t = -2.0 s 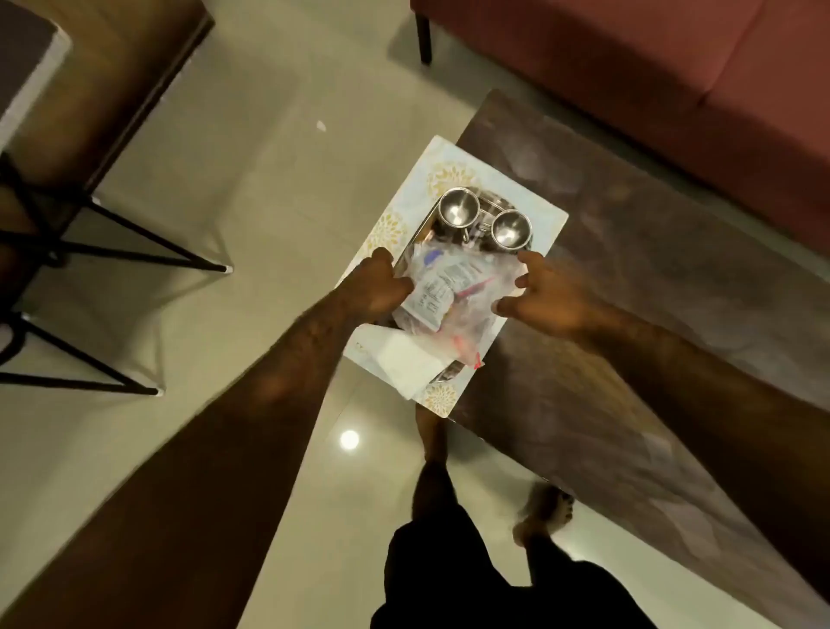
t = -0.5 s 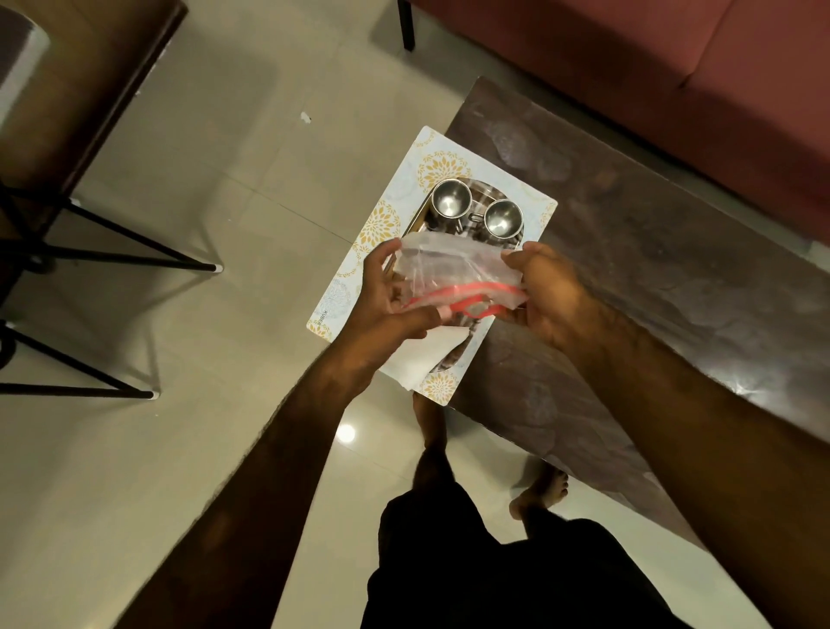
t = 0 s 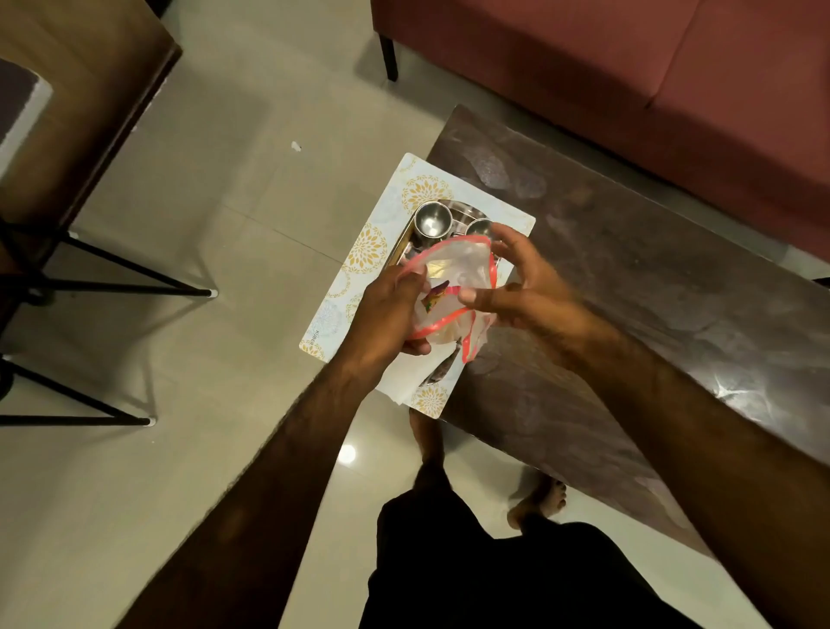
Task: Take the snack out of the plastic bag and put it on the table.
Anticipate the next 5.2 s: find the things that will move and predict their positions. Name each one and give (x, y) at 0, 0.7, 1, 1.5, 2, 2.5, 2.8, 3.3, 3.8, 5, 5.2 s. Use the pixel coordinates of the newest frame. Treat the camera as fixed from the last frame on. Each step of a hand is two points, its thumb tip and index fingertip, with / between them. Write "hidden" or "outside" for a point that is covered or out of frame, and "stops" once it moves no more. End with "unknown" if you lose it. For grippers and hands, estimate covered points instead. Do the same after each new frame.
clear plastic bag with red zip: (451, 291) (449, 291) (438, 317) (451, 328) (450, 325) (435, 314) (437, 307) (447, 314) (455, 312) (453, 304) (443, 288)
orange Kurkure snack packet: hidden (414, 329) (417, 328) (399, 331) (399, 333) (436, 309) (589, 273) (565, 332) (562, 288) stops
pink and green snack packet: (436, 294) (422, 300) (415, 303) (404, 304) (403, 306) (401, 307) (420, 308) (439, 304) (445, 297) (403, 307) (426, 296)
left hand: (421, 271)/(430, 276) (398, 281)/(396, 300) (375, 276)/(385, 274) (381, 288)/(392, 270) (376, 296)/(380, 275) (367, 252)/(384, 258) (363, 249)/(377, 266) (370, 252)/(388, 271) (385, 251)/(401, 272) (393, 263)/(403, 271) (385, 253)/(399, 266)
right hand: (461, 293)/(484, 232) (505, 266)/(489, 228) (464, 336)/(454, 333) (421, 342)/(411, 319) (417, 321)/(418, 303) (482, 299)/(459, 300) (586, 286)/(569, 266) (561, 338)/(551, 329) (552, 340)/(543, 340) (400, 304)/(409, 288) (434, 311)/(440, 273)

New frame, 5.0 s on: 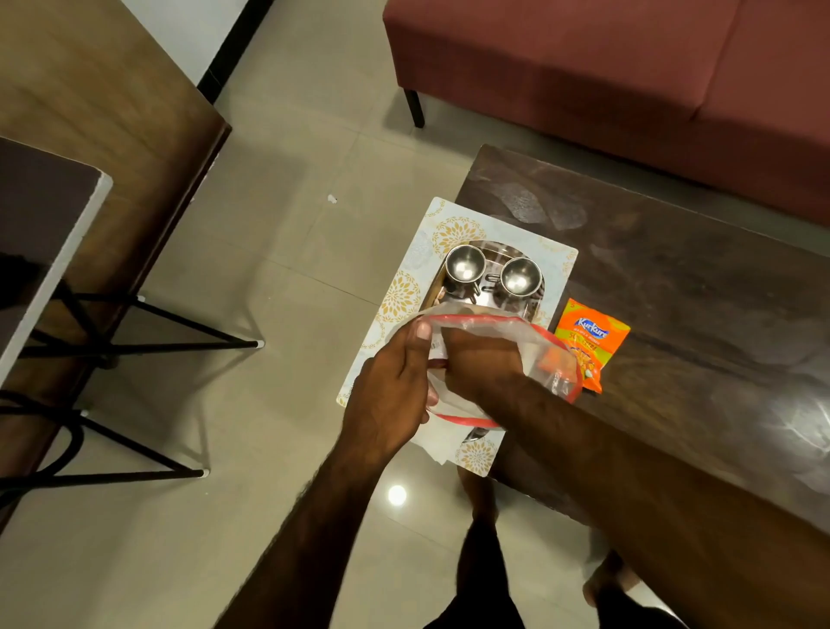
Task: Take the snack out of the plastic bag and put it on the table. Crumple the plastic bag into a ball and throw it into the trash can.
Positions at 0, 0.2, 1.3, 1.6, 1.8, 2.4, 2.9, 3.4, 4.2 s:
clear plastic bag with red zip: (490, 363) (478, 346) (477, 360) (486, 360) (486, 362) (472, 369) (544, 402) (617, 419) outside
pink and green snack packet: (437, 364) (457, 361) (557, 406) (540, 413) stops
left hand: (420, 323)/(434, 328) (412, 313)/(429, 322) (396, 306)/(418, 319) (409, 309)/(422, 315) (412, 308)/(429, 316) (445, 367)/(452, 339) (513, 384)/(517, 351) (583, 404)/(553, 332) (774, 424)/(777, 384)
right hand: (434, 359)/(443, 340) (470, 371)/(473, 329) (564, 384)/(576, 372) (594, 406)/(599, 369) (520, 424)/(545, 340) (499, 397)/(491, 347) (594, 388)/(582, 323) (611, 404)/(620, 375) outside/(810, 385)

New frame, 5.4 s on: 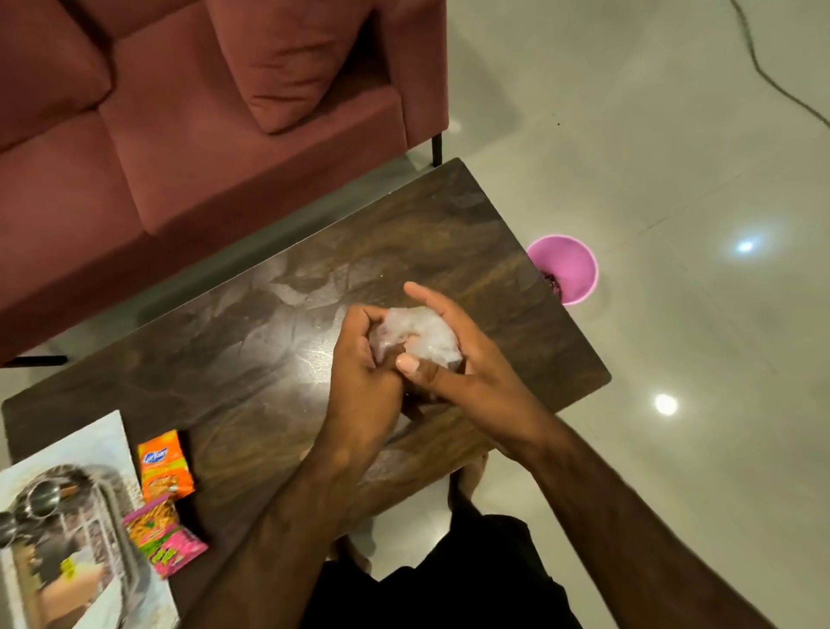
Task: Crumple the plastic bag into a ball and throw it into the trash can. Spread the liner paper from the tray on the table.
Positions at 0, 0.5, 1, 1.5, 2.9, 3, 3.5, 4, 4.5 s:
clear plastic bag with red zip: (416, 337) (439, 358) (479, 358) (524, 334) (549, 266) hidden hidden hidden hidden
left hand: (416, 342)/(404, 326) (443, 351)/(444, 324) (500, 357)/(503, 340) (556, 334)/(562, 309) unknown
right hand: (398, 364)/(407, 285) (437, 391)/(451, 292) (483, 372)/(501, 291) (544, 333)/(548, 277) unknown

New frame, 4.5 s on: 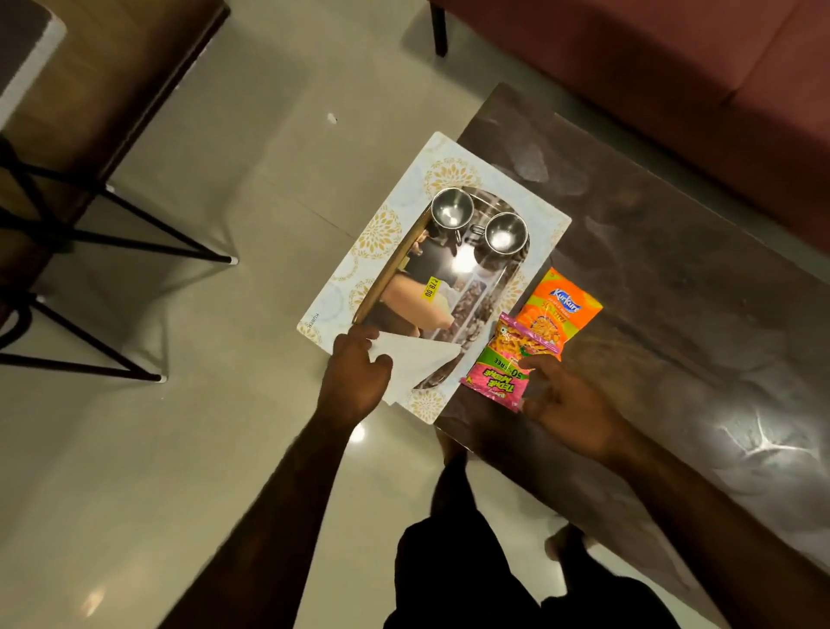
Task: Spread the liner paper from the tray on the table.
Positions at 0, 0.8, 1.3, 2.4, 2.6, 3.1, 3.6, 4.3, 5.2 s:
orange Kurkure snack packet: (558, 311) (558, 311) (558, 311) (548, 313) (556, 327) (468, 298) (468, 298) (471, 307) (497, 305)
pink and green snack packet: (510, 363) (510, 363) (508, 354) (415, 276) (413, 278) (409, 279) (410, 281) (407, 289) (437, 283)
folded white tissue: (409, 359) (403, 356) (388, 338) (402, 354) (402, 354) (402, 354) (402, 354) (406, 364) (429, 357)
white liner mat with gold floral pattern: (434, 275) (434, 275) (434, 275) (434, 275) (434, 275) (434, 275) (434, 275) (442, 279) (352, 218)
printed serving tray: (441, 283) (441, 283) (441, 283) (441, 283) (441, 283) (441, 283) (441, 283) (451, 292) (482, 288)
small steel cup: (451, 208) (451, 208) (451, 208) (451, 208) (451, 208) (451, 208) (451, 208) (457, 216) (493, 215)
small steel cup: (506, 232) (506, 232) (506, 232) (506, 232) (506, 232) (506, 232) (506, 232) (513, 242) (549, 245)
left hand: (380, 358)/(372, 337) (380, 351)/(357, 334) (450, 350)/(434, 325) (414, 287)/(389, 254) (413, 288)/(387, 254) (413, 288)/(397, 260) (403, 261)/(397, 258) (375, 267)/(357, 254) (293, 182)/(288, 150)
right hand: (527, 405)/(524, 366) (523, 361)/(539, 344) (515, 360)/(535, 340) (550, 335)/(552, 321) (556, 343)/(556, 326) (490, 306)/(502, 308) (473, 302)/(473, 301) (474, 314)/(476, 309) (501, 311)/(502, 307)

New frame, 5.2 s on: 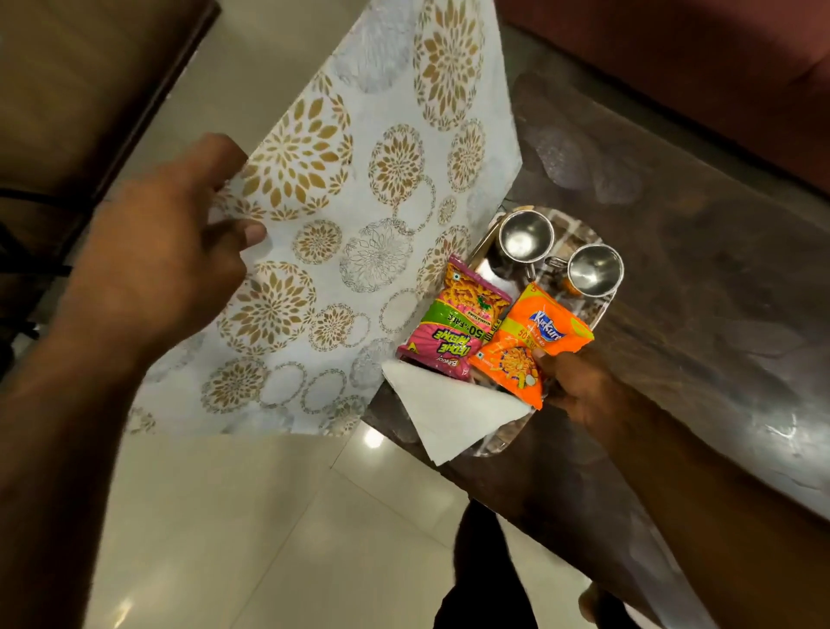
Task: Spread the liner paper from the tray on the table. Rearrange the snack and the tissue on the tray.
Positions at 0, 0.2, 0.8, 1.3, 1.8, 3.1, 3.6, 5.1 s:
orange Kurkure snack packet: (532, 344) (538, 353) (538, 353) (538, 353) (538, 353) (538, 353) (538, 353) (622, 425)
pink and green snack packet: (456, 320) (453, 320) (453, 320) (453, 320) (453, 320) (453, 320) (453, 320) (551, 389)
folded white tissue: (450, 409) (457, 418) (457, 418) (457, 418) (457, 418) (457, 418) (457, 418) (546, 490)
white liner mat with gold floral pattern: (350, 246) (342, 248) (468, 323) (778, 470) outside outside stops
printed serving tray: (512, 324) (505, 330) (505, 330) (505, 330) (505, 330) (505, 330) (505, 330) (600, 410)
small steel cup: (525, 236) (524, 236) (524, 236) (524, 236) (524, 236) (524, 236) (524, 236) (613, 316)
small steel cup: (595, 270) (593, 269) (593, 269) (593, 269) (593, 269) (593, 269) (593, 269) (688, 352)
left hand: (259, 223)/(246, 181) (211, 223)/(196, 180) (192, 201)/(220, 114) (584, 333)/(544, 282) outside (785, 515)/(782, 512) (347, 352)/(361, 355) (362, 345)/(355, 339)
right hand: (536, 350)/(535, 343) (571, 373)/(571, 368) outside outside outside outside (604, 419)/(598, 402) (636, 460)/(627, 440)

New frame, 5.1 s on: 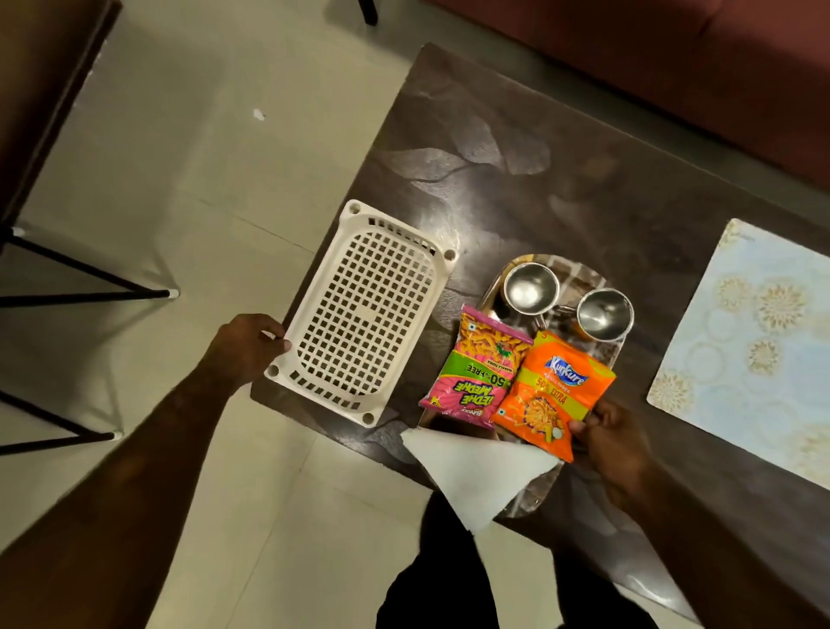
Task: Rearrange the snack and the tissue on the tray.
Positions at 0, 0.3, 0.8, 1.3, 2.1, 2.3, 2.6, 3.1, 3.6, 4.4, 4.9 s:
orange Kurkure snack packet: (554, 394) (550, 387) (542, 378) (542, 376) (468, 403) (395, 388) (364, 373) (372, 367) (373, 359) stops
pink and green snack packet: (477, 368) (478, 364) (487, 365) (428, 345) (334, 326) stops
folded white tissue: (476, 469) (486, 463) (483, 468) (483, 468) (483, 468) (483, 468) (470, 461) (472, 470) (416, 435) (326, 374) (325, 375)
printed serving tray: (529, 383) (526, 375) (522, 367) stops
small steel cup: (606, 315) (597, 310) (586, 302) stops
left hand: (286, 347)/(280, 342) (385, 337)/(390, 337) (475, 373)/(467, 351) (405, 344)/(401, 326) (456, 401)/(456, 399) (392, 386)/(390, 369) (351, 375)/(334, 348) (343, 379)/(334, 353) (416, 454)/(410, 411) (319, 391)/(288, 383) (493, 349)/(471, 308)
right hand: (570, 426)/(561, 408) (569, 421)/(561, 403) (563, 412)/(553, 390) (526, 391)/(555, 391) (466, 442)/(471, 416) (468, 465)/(481, 425) (500, 481)/(502, 423) (505, 479)/(494, 456) (433, 472)/(434, 437) (507, 453)/(502, 439) (583, 330)/(632, 303)

